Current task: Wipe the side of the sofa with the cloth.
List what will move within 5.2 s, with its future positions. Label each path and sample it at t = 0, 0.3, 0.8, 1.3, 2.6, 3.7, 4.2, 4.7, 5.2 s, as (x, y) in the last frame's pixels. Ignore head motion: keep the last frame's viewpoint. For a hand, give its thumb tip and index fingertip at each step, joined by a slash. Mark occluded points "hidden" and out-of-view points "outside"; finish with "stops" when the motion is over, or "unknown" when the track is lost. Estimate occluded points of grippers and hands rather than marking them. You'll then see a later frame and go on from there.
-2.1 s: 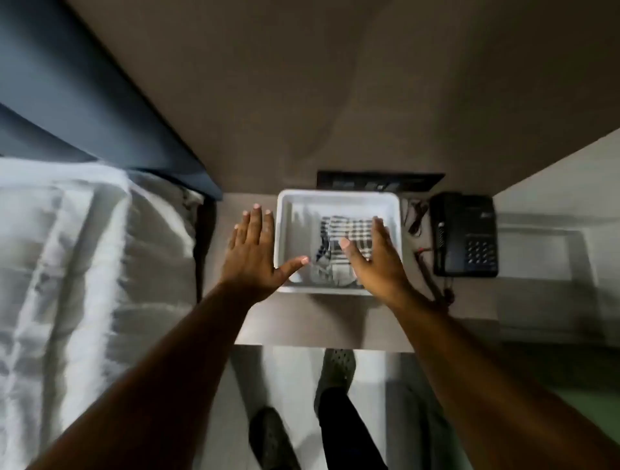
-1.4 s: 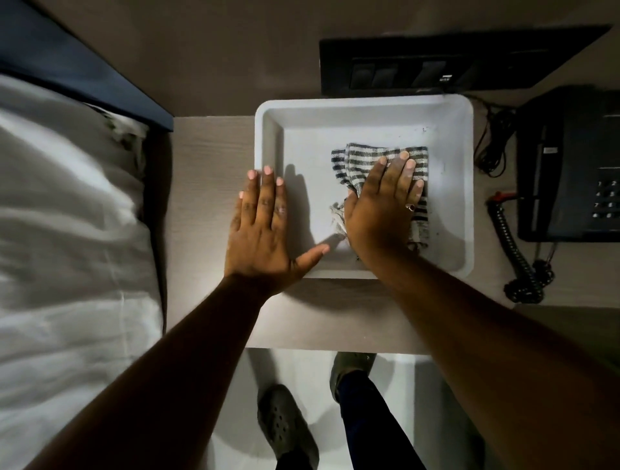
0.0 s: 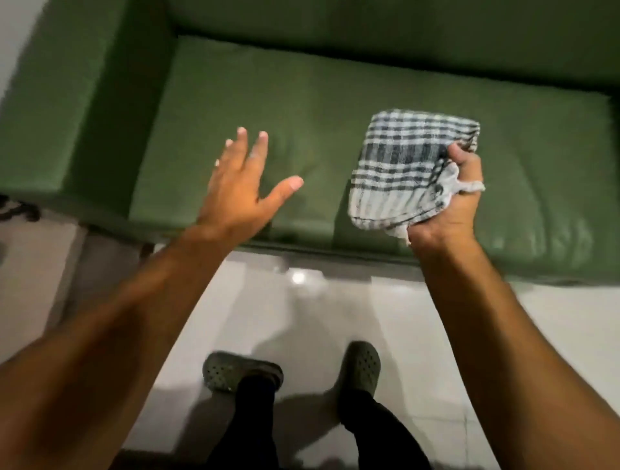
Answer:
black and white checkered cloth: (412, 170) (593, 297) (526, 370) (549, 324) (509, 280) (541, 288) (495, 278) (547, 284) (536, 282)
left hand: (298, 178)/(261, 135) (481, 246)/(462, 192) (547, 299)/(554, 259) (584, 284)/outside (577, 282)/(618, 269) (575, 281)/(616, 267) (572, 281)/(615, 267) (573, 280)/(617, 267) (579, 286)/outside
right hand: (445, 143)/(420, 135) outside/(616, 270) (558, 375)/(535, 355) (564, 324)/(553, 314) (523, 282)/(514, 286) (543, 278)/(546, 287) (503, 280)/(497, 282) (554, 275)/(563, 281) (539, 276)/(548, 279)

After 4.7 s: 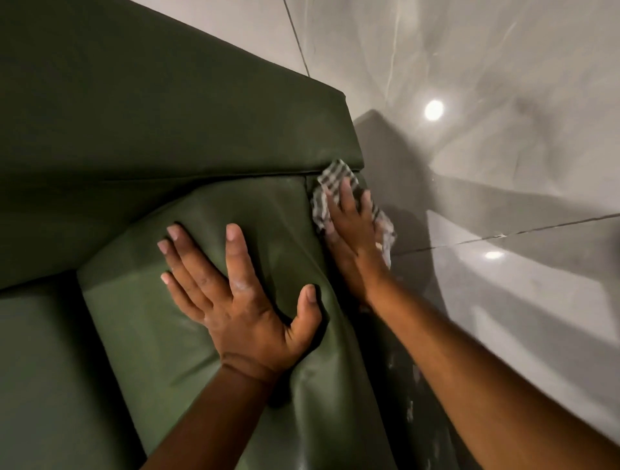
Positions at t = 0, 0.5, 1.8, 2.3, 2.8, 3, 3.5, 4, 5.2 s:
black and white checkered cloth: (349, 213) (357, 248) (421, 423) (375, 262) (400, 312) (349, 211) (384, 316) outside (434, 410)
left hand: (306, 274)/(224, 220) (310, 287)/(214, 232) (359, 382)/(278, 352) (358, 376)/(276, 346) (357, 374)/(279, 348) (357, 376)/(280, 348) (352, 400)/(279, 354) outside/(310, 462) outside
right hand: (324, 220)/(328, 181) (339, 259)/(338, 220) (401, 448)/(408, 401) (361, 273)/(369, 237) (391, 308)/(404, 279) (332, 217)/(338, 181) (359, 335)/(368, 289) outside (430, 405)/(432, 375)

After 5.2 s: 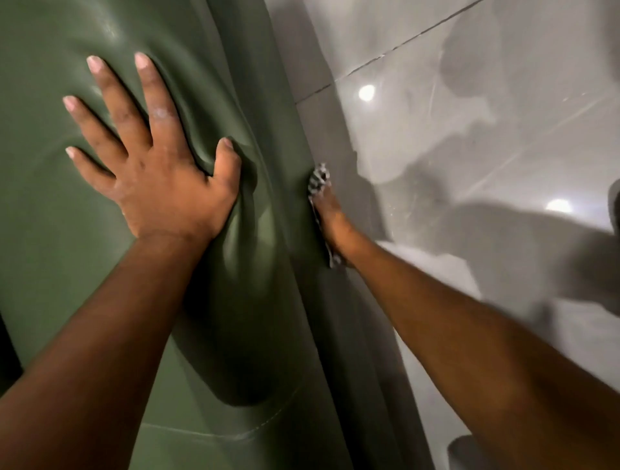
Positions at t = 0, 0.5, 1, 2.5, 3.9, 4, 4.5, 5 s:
black and white checkered cloth: (322, 205) (296, 180) (331, 274) (237, 3) (326, 263) (326, 251) (262, 61) outside
left hand: (228, 139)/(135, 63) (228, 134)/(134, 57) (225, 141)/(133, 63) (224, 136)/(137, 73) (230, 184)/(156, 100) (205, 116)/(111, 18) outside outside
right hand: (315, 191)/(321, 178) (271, 182)/(281, 150) (320, 294)/(323, 256) (225, 29)/outside (306, 280)/(326, 243) (309, 263)/(326, 228) (239, 81)/(238, 35) outside

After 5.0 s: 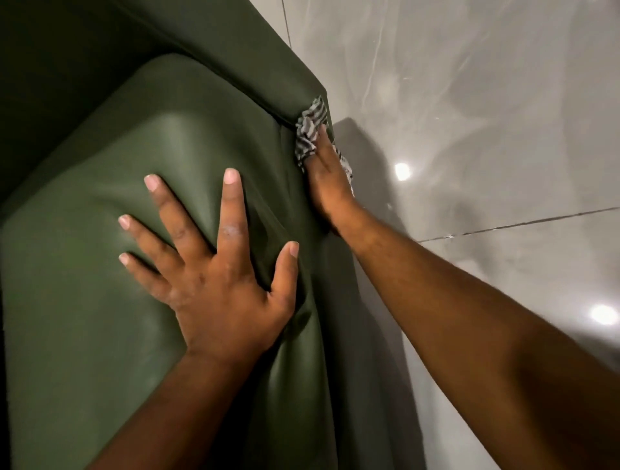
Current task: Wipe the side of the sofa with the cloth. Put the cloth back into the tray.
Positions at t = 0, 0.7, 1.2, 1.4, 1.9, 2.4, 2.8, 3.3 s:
left hand: (292, 238)/(222, 174) outside unknown

